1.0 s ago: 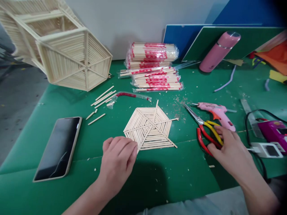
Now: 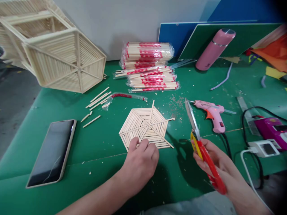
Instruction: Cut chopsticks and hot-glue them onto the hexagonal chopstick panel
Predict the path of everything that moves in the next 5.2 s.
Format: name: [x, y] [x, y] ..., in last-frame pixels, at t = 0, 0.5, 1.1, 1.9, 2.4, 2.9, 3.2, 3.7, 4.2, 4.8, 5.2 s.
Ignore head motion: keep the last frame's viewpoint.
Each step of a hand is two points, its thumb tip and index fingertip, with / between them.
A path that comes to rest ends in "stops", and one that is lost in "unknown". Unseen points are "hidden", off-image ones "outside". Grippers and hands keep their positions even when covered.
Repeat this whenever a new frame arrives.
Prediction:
scissors with red and yellow handles: [202, 140] [197, 147] [195, 143] [204, 160] [195, 159] [187, 159] [182, 156] stops
wooden chopstick piece: hidden [166, 140] [167, 140] [167, 140] [168, 137] [163, 136] [159, 134] stops
left hand: [152, 153]/[153, 155] [163, 149]/[164, 152] [166, 147]/[165, 151] [162, 143]/[165, 145] [166, 141]/[170, 140] [163, 140]/[167, 142] [161, 140]/[165, 144] [161, 141]/[164, 147] [161, 142]/[165, 150] stops

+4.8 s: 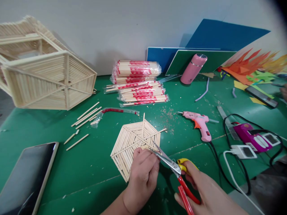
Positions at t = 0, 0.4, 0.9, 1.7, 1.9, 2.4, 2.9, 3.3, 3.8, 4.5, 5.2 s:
scissors with red and yellow handles: [178, 170] [178, 172] [177, 170] [191, 144] [191, 140] [189, 143] stops
pink hot glue gun: [200, 121] [200, 121] [200, 121] [200, 121] [200, 121] [200, 121] [200, 121] [200, 121] [200, 121] [190, 134] [173, 171]
wooden chopstick piece: [152, 150] [152, 151] [152, 150] [163, 155] [164, 156] [147, 170] [144, 170] [149, 172] [155, 177] [152, 178] [149, 183]
left hand: [156, 159]/[161, 169] [156, 160]/[162, 168] [157, 161]/[160, 172] [164, 161]/[169, 156] [163, 159]/[167, 157] [130, 175]/[134, 165] [129, 179]/[134, 173] [139, 178]/[143, 173] [137, 182]/[142, 177] [134, 184]/[137, 181] [131, 187]/[136, 187]
right hand: [180, 195]/[176, 169] [180, 193]/[176, 176] [178, 193]/[178, 176] [193, 157]/[194, 147] [199, 153]/[202, 141] [165, 167]/[159, 166] [159, 165]/[159, 169] [160, 168]/[160, 172] [206, 137]/[213, 130] [193, 150]/[189, 146] [179, 189]/[172, 175]

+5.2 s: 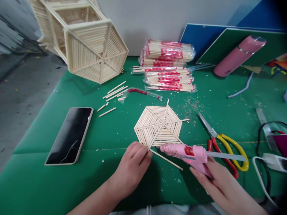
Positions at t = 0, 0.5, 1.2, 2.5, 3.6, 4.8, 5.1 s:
pink hot glue gun: [192, 156] [195, 155] [193, 155] [207, 156] [202, 154] [212, 153] [210, 152]
wooden chopstick piece: [166, 159] [167, 157] [163, 154] [165, 153] stops
right hand: [196, 173]/[189, 160] [199, 173]/[191, 160] [195, 171]/[188, 159] [207, 175]/[200, 158] [203, 171]/[195, 157] [211, 171]/[204, 154] [212, 171]/[204, 154]

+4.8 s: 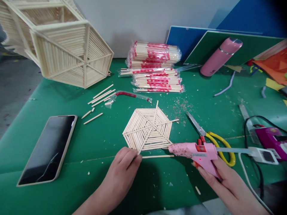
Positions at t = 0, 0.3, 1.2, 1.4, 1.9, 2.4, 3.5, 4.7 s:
pink hot glue gun: [201, 153] [199, 153] [194, 153] [201, 153] [209, 153] [205, 154] [207, 155] [209, 155]
right hand: [201, 171]/[194, 155] [201, 172]/[194, 155] [197, 171]/[189, 152] [202, 171]/[194, 153] [209, 173]/[201, 154] [205, 172]/[197, 155] [205, 171]/[198, 156] [208, 174]/[200, 156]

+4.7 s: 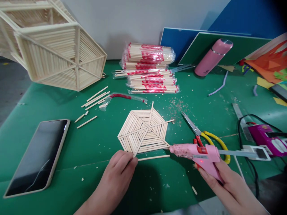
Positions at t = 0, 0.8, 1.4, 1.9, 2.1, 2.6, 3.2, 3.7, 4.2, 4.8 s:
pink hot glue gun: [204, 155] [203, 156] [200, 155] [199, 155] [200, 154] [209, 154] [205, 153] [202, 150] [204, 149] [207, 148]
right hand: [203, 175]/[195, 157] [203, 175]/[197, 153] [200, 175]/[195, 157] [200, 174]/[193, 156] [201, 171]/[193, 155] [210, 173]/[202, 155] [208, 172]/[201, 155] [206, 169]/[199, 150] [207, 167]/[199, 147] [210, 167]/[201, 148]

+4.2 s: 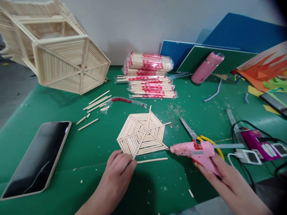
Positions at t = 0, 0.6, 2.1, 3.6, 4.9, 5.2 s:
pink hot glue gun: [200, 152] [202, 152] [203, 155] [175, 151] [169, 157] [168, 158]
left hand: [132, 166]/[138, 167] [132, 167]/[138, 166] [132, 167]/[138, 167] [133, 170]/[136, 172] stops
right hand: [203, 170]/[195, 151] [205, 170]/[197, 151] [205, 175]/[198, 161] [179, 169]/[172, 154] [171, 176]/[165, 162] [171, 175]/[165, 161]

